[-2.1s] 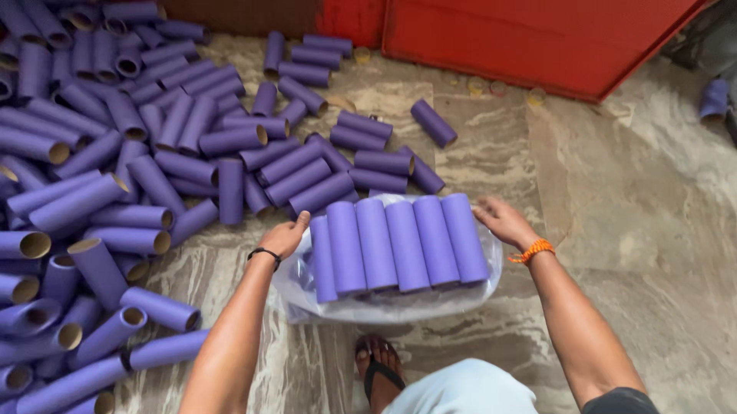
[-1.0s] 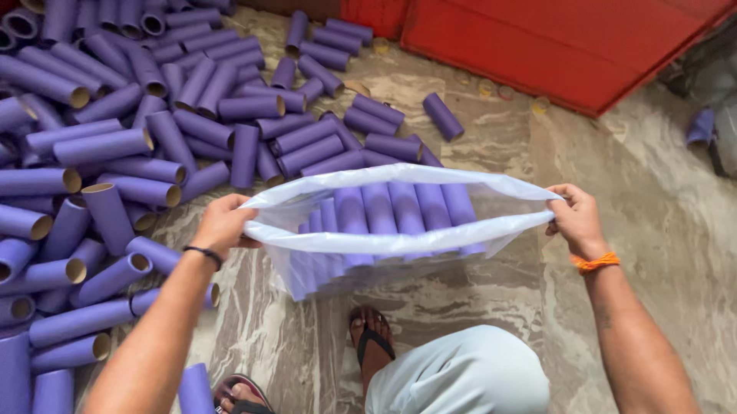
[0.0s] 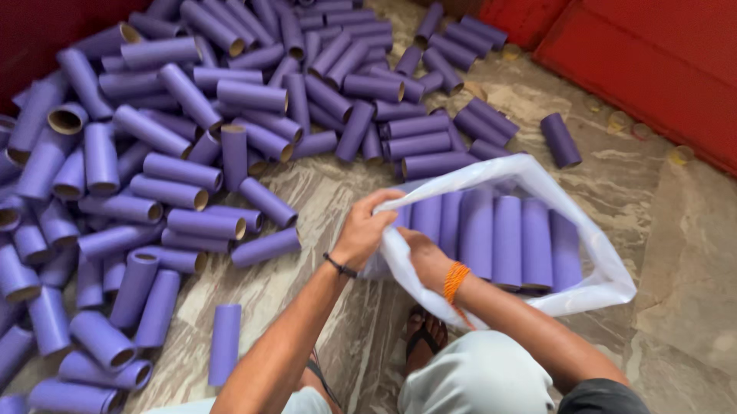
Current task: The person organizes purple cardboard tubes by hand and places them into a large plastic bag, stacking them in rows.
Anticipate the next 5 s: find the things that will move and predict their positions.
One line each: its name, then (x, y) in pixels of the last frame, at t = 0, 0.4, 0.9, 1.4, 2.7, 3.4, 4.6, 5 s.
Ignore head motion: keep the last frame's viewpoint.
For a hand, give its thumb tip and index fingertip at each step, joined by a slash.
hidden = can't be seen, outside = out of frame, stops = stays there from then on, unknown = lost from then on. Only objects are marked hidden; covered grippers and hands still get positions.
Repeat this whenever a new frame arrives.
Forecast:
large translucent plastic bag: (497, 239) (491, 243) (479, 243) (469, 242) (479, 225) (489, 209) stops
bunch of purple cardboard tubes: (225, 344) (225, 344) (225, 344) (225, 344) (225, 344) (186, 347) (140, 287) (120, 290)
bunch of purple cardboard tubes: hidden hidden hidden hidden hidden (291, 234) (276, 249) (228, 241)
left hand: (391, 217)/(402, 201) (376, 211)/(381, 200) (367, 202)/(366, 195) (357, 202)/(360, 201) (370, 164)/(367, 165) (207, 366)/(199, 337) (155, 321)/(139, 324) (112, 319)/(106, 316)
right hand: (389, 254)/(381, 241) (384, 235)/(383, 230) (439, 269)/(433, 227) (372, 253)/(367, 242) (632, 209)/(621, 217) (331, 283)/(305, 254) (291, 266)/(288, 267) (241, 237)/(236, 239)

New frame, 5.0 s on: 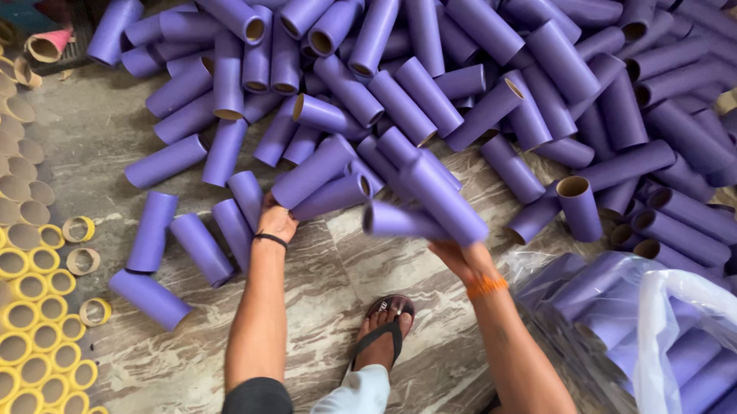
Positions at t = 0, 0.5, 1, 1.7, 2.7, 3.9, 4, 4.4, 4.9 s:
large translucent plastic bag: (639, 331) (639, 331) (639, 331) (639, 331) (639, 331) (639, 331) outside outside outside
bunch of purple cardboard tubes: (322, 182) (335, 212) (339, 184) (330, 224) (401, 288) outside stops
bunch of purple cardboard tubes: (431, 207) (463, 184) (414, 199) (489, 199) (538, 306) outside stops
left hand: (292, 192)/(287, 183) (317, 239)/(319, 230) (335, 218)/(334, 214) (285, 227)/(291, 217) (388, 294)/(409, 279) outside/(711, 290) (735, 297)/(666, 274) (710, 298)/(679, 274) (674, 360)/(673, 333)
right hand: (450, 218)/(438, 212) (469, 204)/(465, 194) (434, 222)/(430, 217) (492, 233)/(510, 219) (549, 345)/(541, 328) outside outside outside outside

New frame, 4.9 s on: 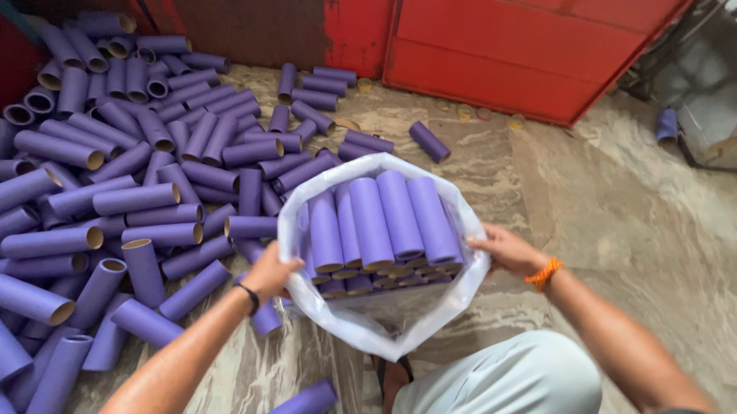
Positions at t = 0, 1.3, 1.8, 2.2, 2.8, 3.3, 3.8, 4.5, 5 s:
large translucent plastic bag: (383, 255) (383, 238) (381, 241) (388, 235) (392, 237) (395, 232) (373, 240) stops
purple cardboard tube: hidden (364, 226) (364, 226) (364, 226) (345, 221) (286, 240) hidden hidden hidden
left hand: (303, 262)/(295, 248) (495, 240)/(494, 224) (455, 253)/(459, 242) (450, 262)/(451, 231) (263, 242)/(259, 236) (265, 240)/(254, 230) (179, 338)/(166, 325) outside outside
right hand: (473, 242)/(463, 237) (512, 222)/(506, 202) (502, 220)/(495, 201) (491, 216)/(502, 184) (332, 269)/(321, 245) (286, 276)/(276, 252) (244, 362)/(232, 359) outside outside

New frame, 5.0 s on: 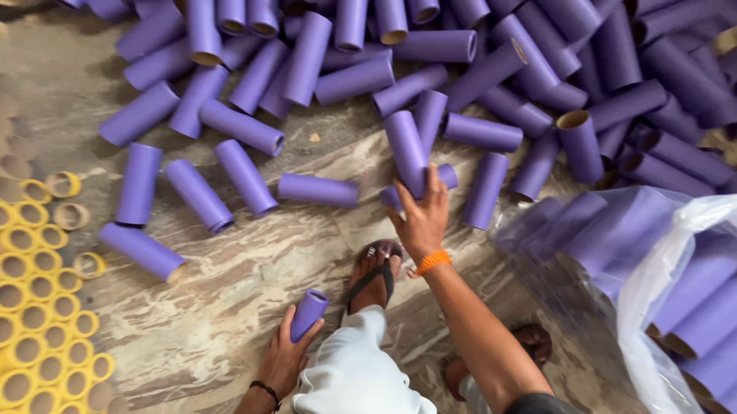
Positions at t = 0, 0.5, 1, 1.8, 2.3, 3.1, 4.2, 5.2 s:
bunch of purple cardboard tubes: (307, 315) (336, 267) (320, 146) (360, 142) (320, 189) (403, 150) (473, 100) (461, 66)
bunch of purple cardboard tubes: (410, 159) (465, 124) (478, 212) (440, 185) (520, 149) (500, 132) (589, 5) (555, 140)
left hand: (305, 358)/(321, 320) (323, 290)/(335, 258) (294, 152)/(294, 141) (327, 156)/(328, 145) (287, 200)/(289, 195) (359, 183)/(360, 174) (436, 150)/(434, 143) (404, 108)/(404, 103)
right hand: (392, 212)/(397, 181) (468, 183)/(471, 155) (490, 233)/(470, 224) (470, 201)/(469, 178) (551, 179)/(533, 170) (518, 153)/(513, 147) (560, 63)/(588, 50) (575, 168)/(563, 158)

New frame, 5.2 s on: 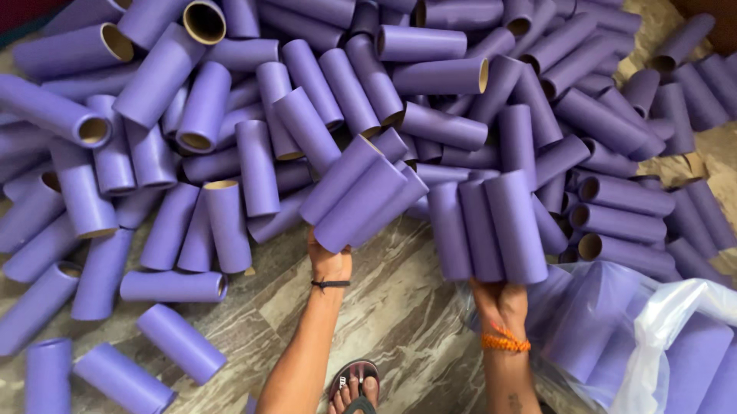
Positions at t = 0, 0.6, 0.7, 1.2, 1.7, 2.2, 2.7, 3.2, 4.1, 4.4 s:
bunch of purple cardboard tubes: (359, 193) (307, 317) (304, 310) (312, 295) (300, 314) (295, 327) (301, 341) (308, 323) outside outside
bunch of purple cardboard tubes: (487, 228) (441, 241) (426, 278) (470, 262) (440, 312) (430, 342) (438, 268) (433, 294) outside outside
left hand: (324, 227)/(323, 219) (318, 340)/(324, 316) (321, 335)/(328, 312) (319, 318)/(330, 298) (308, 336)/(320, 316) (307, 346)/(320, 330) (309, 359)/(322, 347) (315, 342)/(332, 330) outside outside
right hand: (518, 252)/(503, 235) (473, 252)/(465, 237) (475, 278)/(465, 261) (496, 292)/(499, 277) (458, 327)/(464, 307) (465, 348)/(448, 327) (460, 281)/(441, 263) (449, 308)/(451, 288) outside outside

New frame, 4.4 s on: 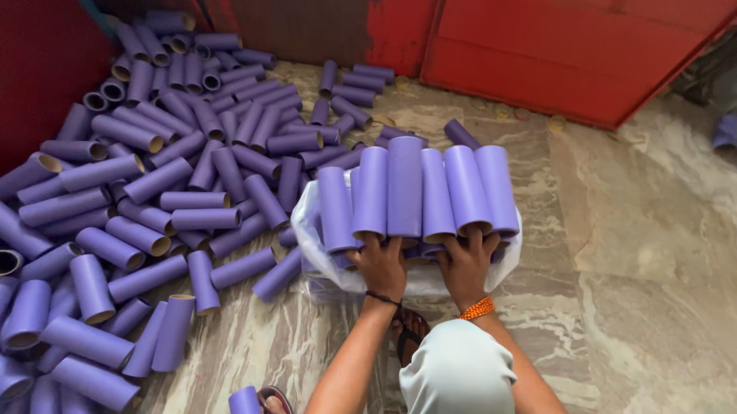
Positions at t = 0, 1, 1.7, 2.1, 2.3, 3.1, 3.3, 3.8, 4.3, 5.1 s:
large translucent plastic bag: (405, 239) (411, 240) (413, 238) (421, 224) (419, 228) (421, 215) (430, 209) (439, 208) (435, 199) (440, 209)
bunch of purple cardboard tubes: (464, 193) (462, 198) (462, 198) (462, 198) (462, 198) (462, 198) (462, 198) (471, 188) (483, 183) hidden
left hand: (395, 241)/(396, 223) (314, 170)/(321, 202) (302, 245)/(309, 232) (306, 217)/(311, 220) (325, 220)/(326, 226) (280, 175)/(277, 167) (354, 163)/(352, 146) (515, 208)/(528, 196) (529, 222)/(548, 203) (314, 194)/(316, 190)
right hand: (441, 250)/(443, 239) (514, 171)/(506, 190) (527, 220)/(512, 214) (558, 184)/(560, 181) (526, 208)/(519, 198) (603, 157)/(611, 151) (558, 171)/(551, 169) (582, 181)/(565, 172) (576, 176)/(563, 164) (458, 221)/(444, 186)

